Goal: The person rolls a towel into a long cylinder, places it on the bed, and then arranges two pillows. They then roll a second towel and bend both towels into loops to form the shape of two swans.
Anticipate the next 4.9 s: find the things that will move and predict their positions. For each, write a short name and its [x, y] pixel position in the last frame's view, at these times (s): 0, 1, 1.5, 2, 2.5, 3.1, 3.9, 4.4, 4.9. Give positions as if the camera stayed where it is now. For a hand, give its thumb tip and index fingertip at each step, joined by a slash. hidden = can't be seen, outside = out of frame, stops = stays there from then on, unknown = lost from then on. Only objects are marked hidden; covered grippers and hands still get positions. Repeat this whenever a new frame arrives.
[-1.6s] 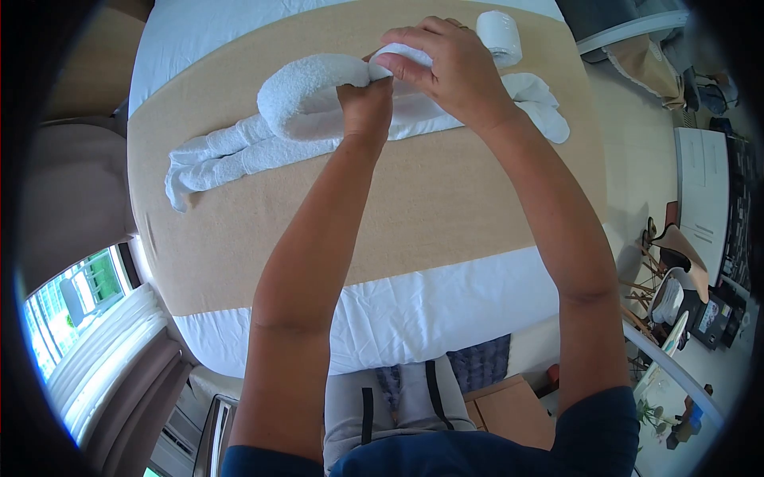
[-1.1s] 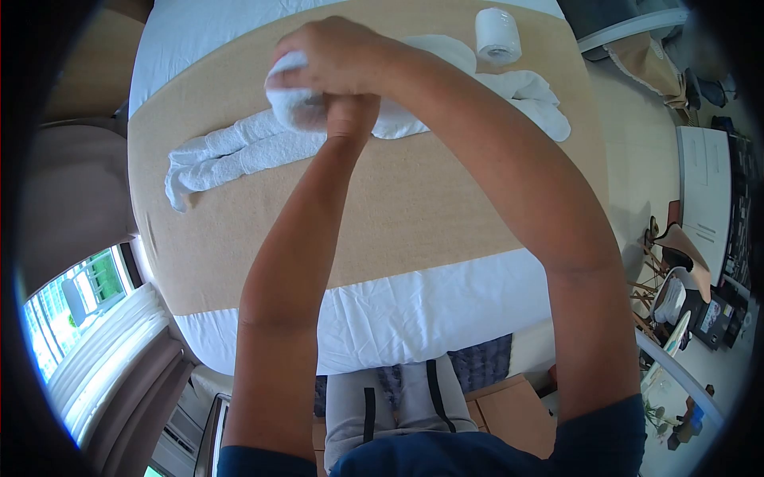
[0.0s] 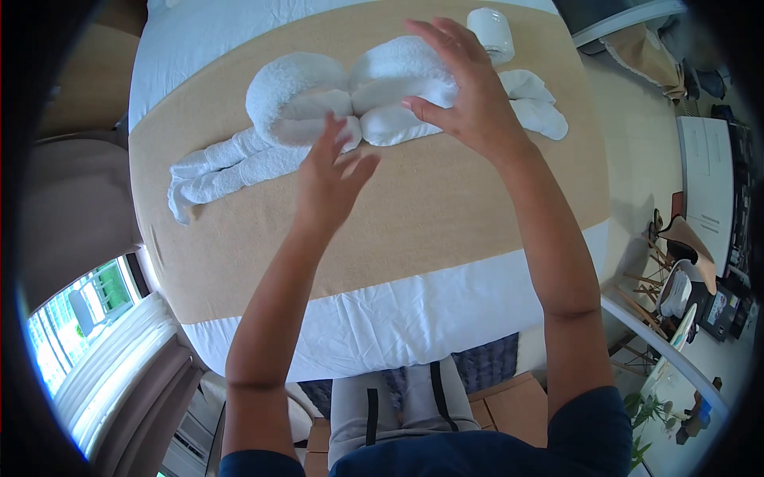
white towel swan: [272, 131] [297, 126] [299, 127] [313, 150] [299, 138] stops
white towel swan: [430, 89] [436, 90] [441, 94] [437, 94] [443, 95] [436, 91] [442, 91] stops
left hand: [375, 155]/[329, 107] [286, 109]/[287, 33] [279, 101]/[288, 32] [426, 69]/[423, 12] [345, 84]/[333, 20] [363, 152]/[359, 116] [374, 75]/[377, 18] [382, 72]/[382, 21] [384, 74]/[386, 25]
right hand: [412, 87]/[417, 25] [327, 86]/[343, 68] [342, 91]/[348, 73] [341, 84]/[341, 81] [342, 97]/[346, 77] [423, 116]/[466, 81] [373, 109]/[369, 85] [364, 130]/[345, 96] [359, 140]/[349, 105]

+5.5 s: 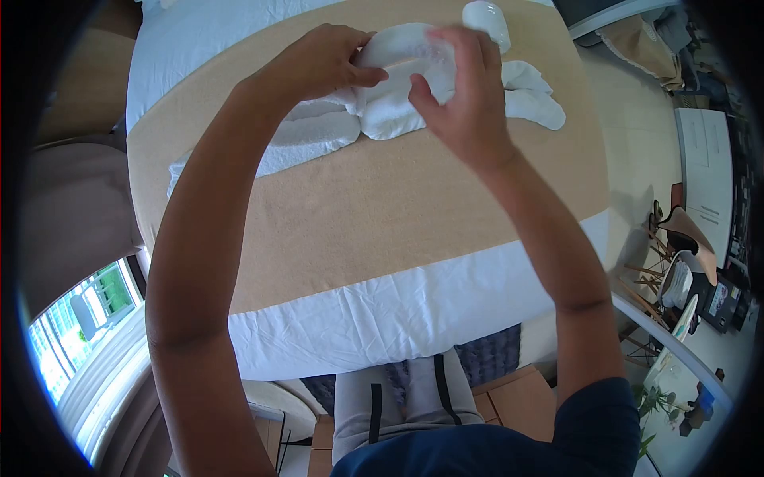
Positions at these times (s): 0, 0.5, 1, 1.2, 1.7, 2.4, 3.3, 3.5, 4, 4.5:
white towel swan: [292, 134] [290, 134] [230, 153] [259, 134] stops
white towel swan: [439, 81] [437, 83] [439, 81] [441, 83] [417, 86] [436, 85] [435, 90] [436, 87] [428, 82] [431, 88]
left hand: [382, 72]/[370, 53] [381, 69]/[376, 38] [374, 103]/[370, 77] [326, 128]/[315, 118] [354, 86]/[338, 66] [368, 79]/[374, 76] [368, 79]/[367, 83] [369, 78]/[362, 85] [369, 78]/[367, 75] [367, 85]/[363, 81]
right hand: [413, 82]/[431, 31] [350, 108]/[348, 98] [347, 106]/[351, 99] [344, 106]/[350, 91] [415, 83]/[430, 40] [404, 109]/[405, 72] [385, 136]/[369, 88] [377, 136]/[363, 85] [423, 88]/[426, 12] [425, 83]/[424, 15]

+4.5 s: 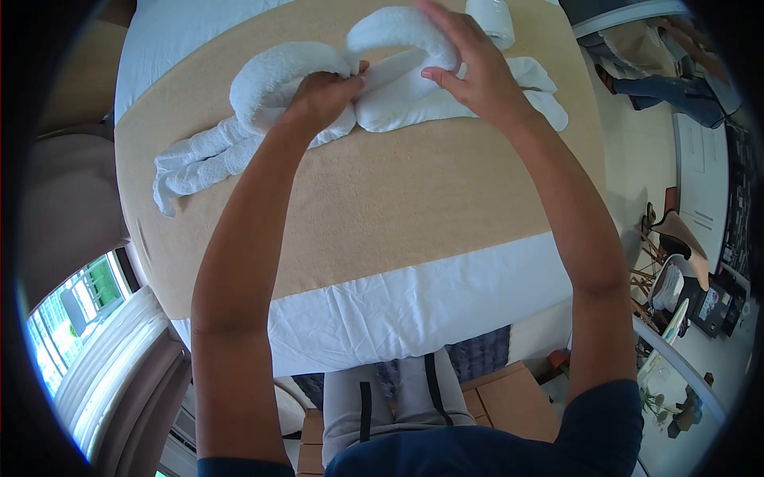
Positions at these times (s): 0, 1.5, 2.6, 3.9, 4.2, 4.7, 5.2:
white towel swan: [251, 125] [265, 120] [278, 122] [286, 120] [266, 116] [247, 129] [283, 115]
left hand: [363, 75]/[358, 71] [349, 122]/[346, 86] [271, 113]/[250, 46] [356, 63]/[362, 9] [364, 151]/[367, 79] [351, 120]/[347, 64] [260, 82]/[229, 22]
right hand: [426, 75]/[429, 2] [336, 70]/[335, 75] [338, 68]/[351, 82] [430, 102]/[444, 36] [408, 121]/[398, 71] [394, 117]/[386, 76] [381, 139]/[386, 106]

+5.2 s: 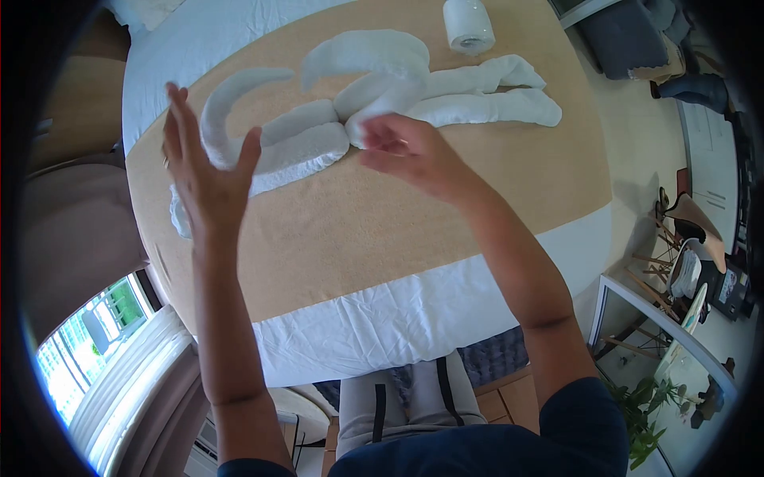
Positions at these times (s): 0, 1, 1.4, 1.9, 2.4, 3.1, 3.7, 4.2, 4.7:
white towel swan: [265, 153] [260, 153] [264, 157] [270, 161] [264, 158] [261, 146] [276, 152] [273, 150] [282, 159]
white towel swan: [408, 86] [416, 86] [417, 85] [415, 87] [412, 86] [420, 94] stops
left hand: [242, 125]/[203, 79] [275, 186]/[254, 133] [269, 188]/[254, 142] [339, 165]/[317, 99] [328, 160]/[296, 104] [289, 142]/[231, 109] [291, 91]/[306, 39] [328, 91]/[333, 43] [333, 88]/[348, 48]
right hand: [359, 160]/[367, 126] [314, 93]/[335, 96] [314, 93]/[338, 101] [314, 96]/[327, 96] [311, 98]/[323, 89] [325, 105]/[346, 103] [310, 86]/[311, 77] [312, 93]/[317, 78] [355, 154]/[346, 104]

